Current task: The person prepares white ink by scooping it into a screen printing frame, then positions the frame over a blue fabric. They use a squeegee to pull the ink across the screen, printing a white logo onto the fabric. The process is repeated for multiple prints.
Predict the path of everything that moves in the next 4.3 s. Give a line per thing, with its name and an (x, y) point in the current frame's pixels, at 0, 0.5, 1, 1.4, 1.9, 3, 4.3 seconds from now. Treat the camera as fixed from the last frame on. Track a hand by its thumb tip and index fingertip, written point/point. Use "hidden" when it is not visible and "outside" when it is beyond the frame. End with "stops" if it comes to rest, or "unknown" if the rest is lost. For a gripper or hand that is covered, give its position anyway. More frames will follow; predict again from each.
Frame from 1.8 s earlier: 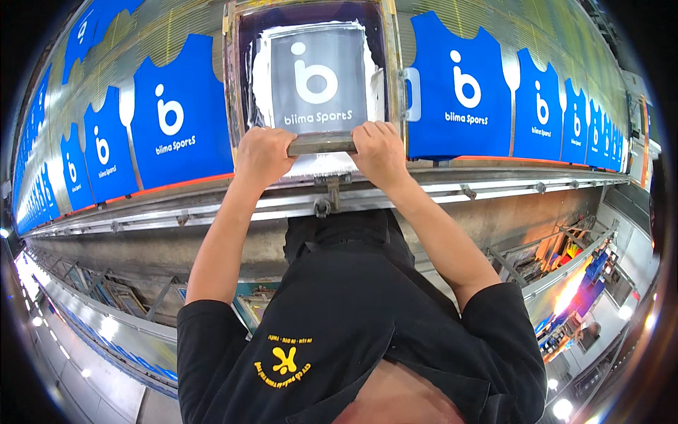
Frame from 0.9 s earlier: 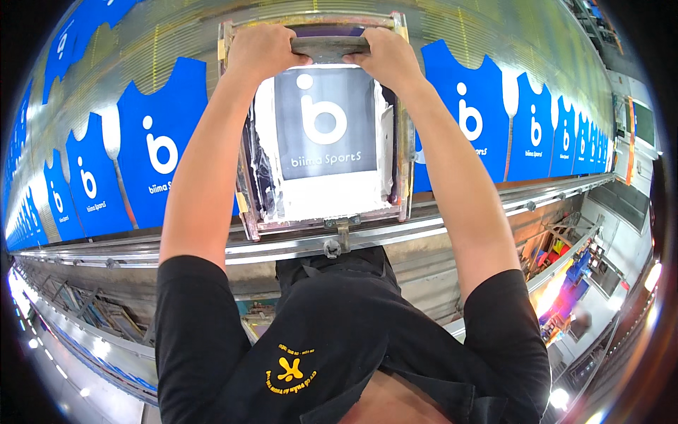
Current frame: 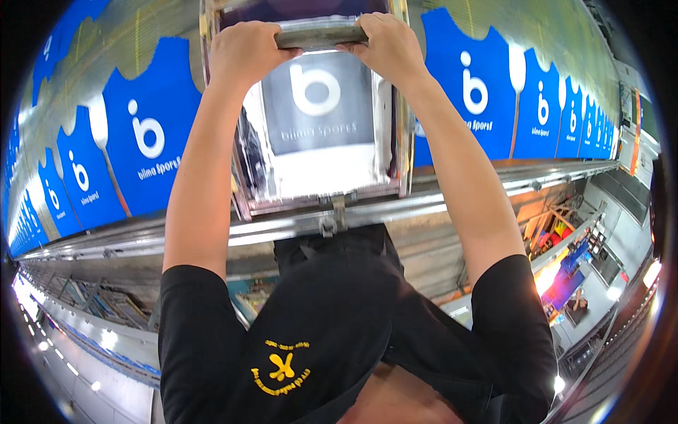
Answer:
wooden-handled squeegee: (320, 37) (344, 139) (333, 100) (321, 12) (331, 167) (138, 114) (181, 219)
screen printing frame: (316, 98) (316, 98) (316, 98) (316, 93) (315, 97) (162, 130) (150, 140)
left hand: (299, 53)/(271, 46) (334, 160)/(304, 143) (314, 120)/(289, 98) (293, 26)/(283, 10) (300, 186)/(307, 160) (127, 128)/(120, 130) (171, 236)/(164, 220)
right hand: (341, 45)/(360, 33) (362, 152)/(383, 140) (429, 72)/(430, 77) (420, 72)/(419, 74) (431, 54)/(428, 56) (228, 94)/(241, 85) (211, 233)/(197, 221)

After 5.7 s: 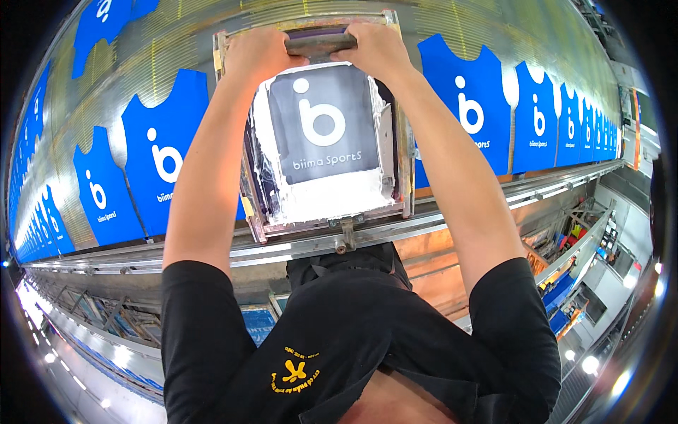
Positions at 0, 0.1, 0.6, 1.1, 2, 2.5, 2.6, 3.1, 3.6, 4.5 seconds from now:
wooden-handled squeegee: (319, 43) (321, 60) (328, 173) (331, 128) (332, 205) (211, 220) (199, 222) (156, 118) (161, 95) (177, 197)
screen printing frame: (320, 127) (320, 127) (320, 127) (320, 127) (314, 135) (182, 155) (172, 156) (161, 171) stops
left hand: (304, 65)/(280, 56) (306, 76)/(284, 68) (326, 190)/(297, 181) (322, 146)/(297, 125) (315, 226)/(317, 203) (193, 238)/(188, 218) (182, 240)/(178, 222) (145, 132)/(140, 127) (153, 113)/(143, 108) (168, 205)/(160, 202)
right hand: (332, 52)/(353, 42) (337, 69)/(356, 59) (342, 184)/(361, 167) (416, 96)/(420, 98) (422, 80)/(421, 79) (263, 113)/(272, 108) (247, 123)/(255, 117) (246, 126)/(260, 118) (173, 103)/(184, 85) (193, 204)/(195, 191)

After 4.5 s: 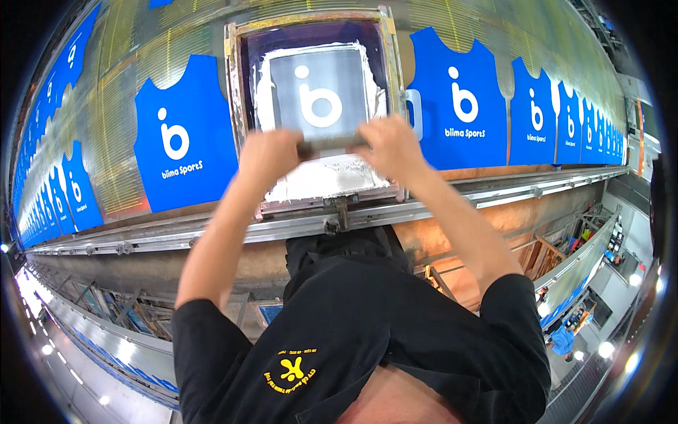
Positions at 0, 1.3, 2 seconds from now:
wooden-handled squeegee: (331, 145) (328, 101) (338, 157)
left hand: (312, 154)/(294, 152) (312, 111)/(294, 107) (332, 173)/(311, 153)
right hand: (355, 154)/(365, 139) (346, 109)/(359, 98) (352, 152)/(371, 146)

